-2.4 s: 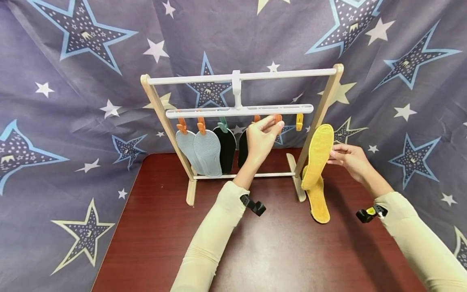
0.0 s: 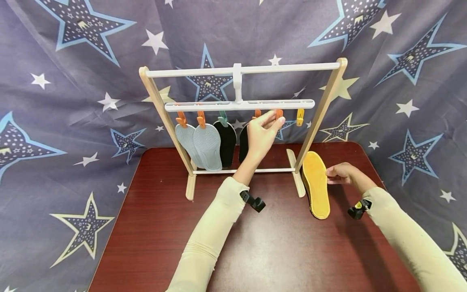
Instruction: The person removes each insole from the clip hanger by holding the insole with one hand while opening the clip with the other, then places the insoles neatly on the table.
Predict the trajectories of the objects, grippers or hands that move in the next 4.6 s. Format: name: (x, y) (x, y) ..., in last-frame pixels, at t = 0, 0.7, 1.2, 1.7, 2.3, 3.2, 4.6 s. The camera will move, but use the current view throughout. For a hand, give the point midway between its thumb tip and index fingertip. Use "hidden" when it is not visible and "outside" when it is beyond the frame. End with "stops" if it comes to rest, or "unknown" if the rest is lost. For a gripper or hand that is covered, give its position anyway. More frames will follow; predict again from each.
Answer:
yellow insole: (316, 182) (315, 186) (315, 188) (315, 189) stops

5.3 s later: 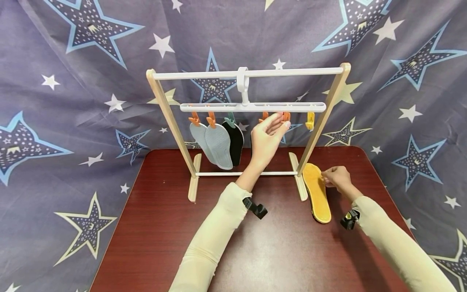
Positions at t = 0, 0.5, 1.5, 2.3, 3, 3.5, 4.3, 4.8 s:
black insole: (254, 146) (254, 146) (254, 146) (262, 153) stops
left hand: (279, 118) (272, 119) (251, 120) (255, 120) (258, 119) stops
right hand: (314, 174) (301, 168) (271, 155) (263, 151) stops

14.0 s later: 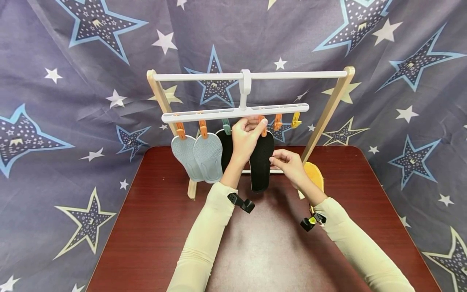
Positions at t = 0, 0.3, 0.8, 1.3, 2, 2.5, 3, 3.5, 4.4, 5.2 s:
black insole: (260, 161) (261, 161) (261, 161) (260, 160) (260, 161) (261, 162) (262, 162) (263, 163) (271, 163) (282, 163)
right hand: (264, 157) (263, 157) (264, 157) (263, 157) (263, 158) (264, 159) (264, 159) (266, 160) (273, 161) (284, 162)

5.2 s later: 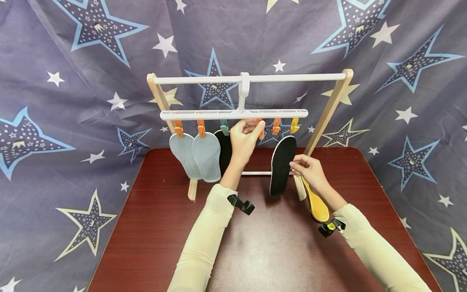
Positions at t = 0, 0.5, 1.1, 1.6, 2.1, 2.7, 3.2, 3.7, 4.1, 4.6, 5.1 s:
black insole: (282, 165) (292, 167) (309, 170) (317, 169) (321, 171) (321, 175) (321, 179) (319, 181) (318, 182) stops
right hand: (283, 163) (293, 165) (308, 167) (315, 167) (322, 168) (323, 173) (323, 174) (320, 177) (319, 177) stops

